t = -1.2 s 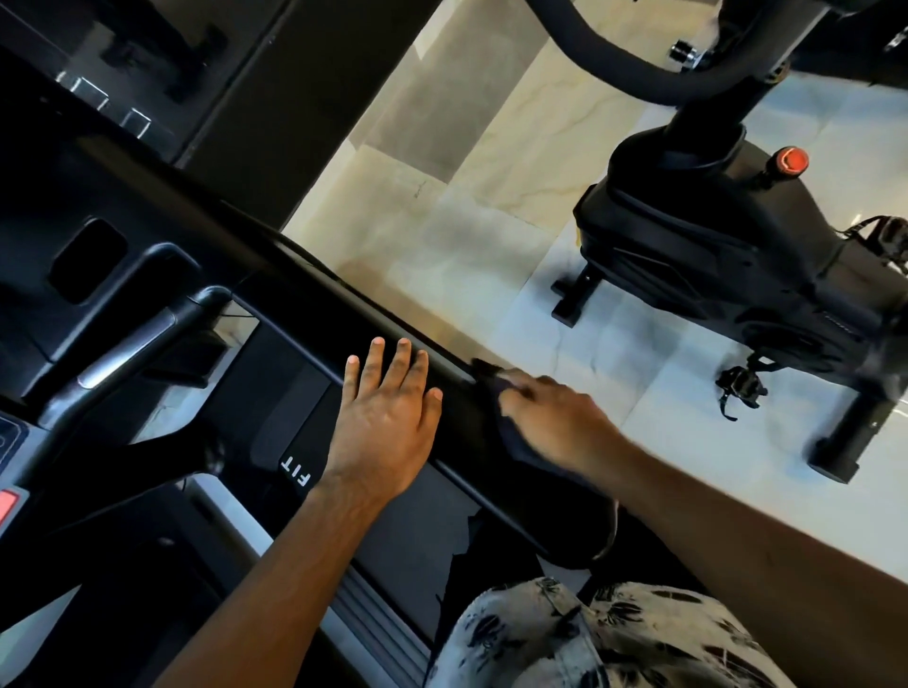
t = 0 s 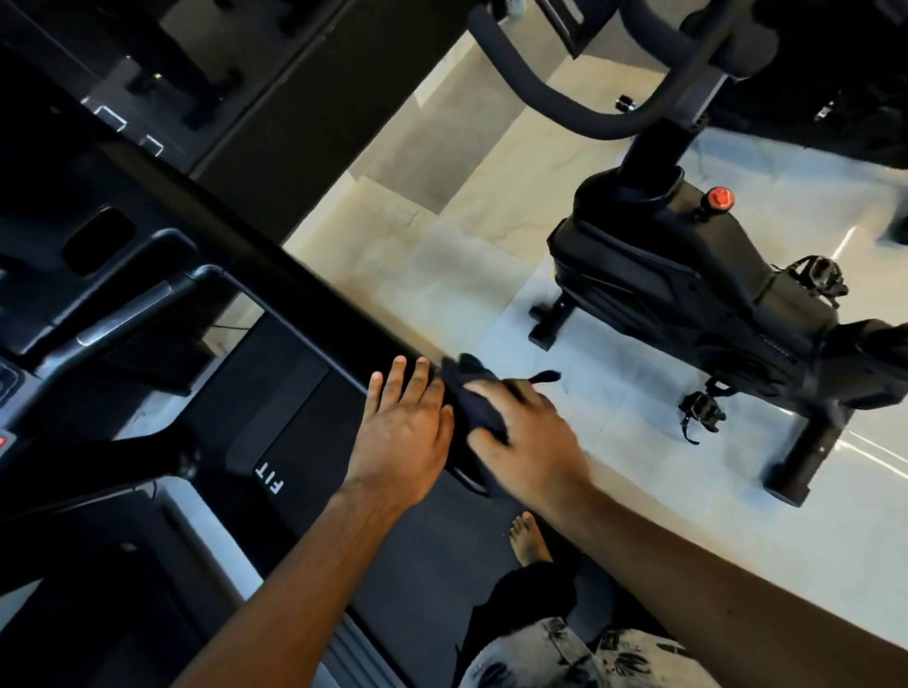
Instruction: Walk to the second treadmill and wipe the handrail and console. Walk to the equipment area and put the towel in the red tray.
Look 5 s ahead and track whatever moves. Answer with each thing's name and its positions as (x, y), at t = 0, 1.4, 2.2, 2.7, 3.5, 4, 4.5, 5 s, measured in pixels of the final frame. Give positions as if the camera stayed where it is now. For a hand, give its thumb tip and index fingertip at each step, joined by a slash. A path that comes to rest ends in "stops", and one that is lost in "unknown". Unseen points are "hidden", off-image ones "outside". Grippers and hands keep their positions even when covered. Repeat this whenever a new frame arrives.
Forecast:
dark blue towel: (472, 401) (106, 339) (63, 300) (186, 294) outside hidden hidden hidden
left hand: (448, 402)/(436, 366) outside (13, 282)/(35, 254) (86, 277)/(124, 245) outside unknown
right hand: (476, 422)/(476, 380) (89, 304)/(120, 272) (60, 291)/(58, 277) (196, 335)/(211, 281) outside unknown

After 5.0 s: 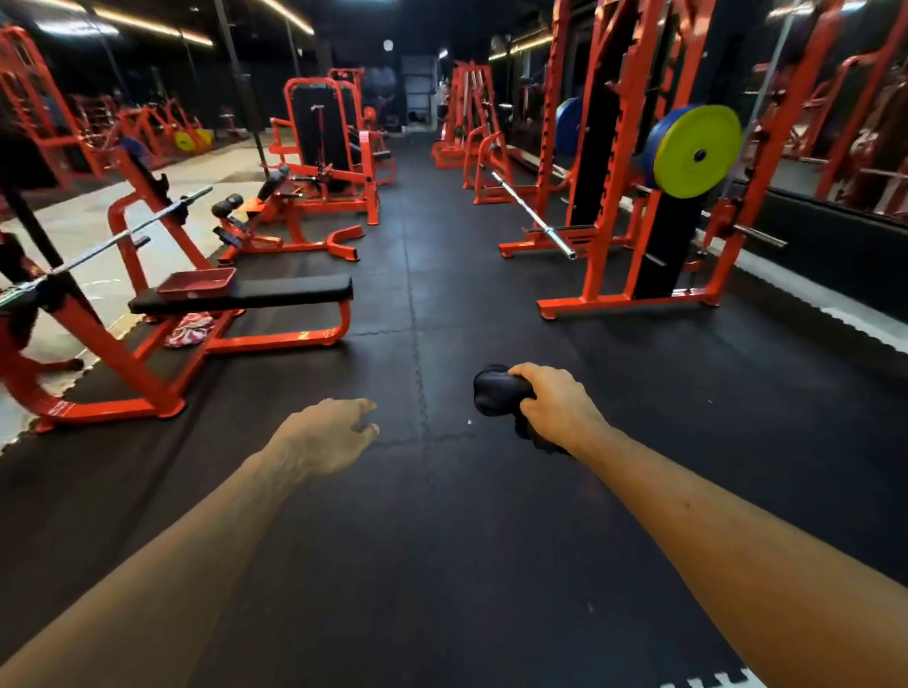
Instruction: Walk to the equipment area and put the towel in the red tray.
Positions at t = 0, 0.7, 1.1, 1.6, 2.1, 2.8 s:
dark blue towel: (504, 394) (288, 279) (251, 244) (206, 217) (176, 208) (177, 241)
left hand: (375, 421)/(375, 395) (208, 296)/(205, 291) (188, 259)/(183, 260) (161, 229)/(156, 230) (143, 214)/(142, 217) (151, 243)/(151, 247)
right hand: (538, 399)/(509, 376) (303, 272)/(284, 268) (261, 238)/(246, 236) (216, 215)/(204, 214) (186, 204)/(175, 203) (185, 242)/(178, 241)

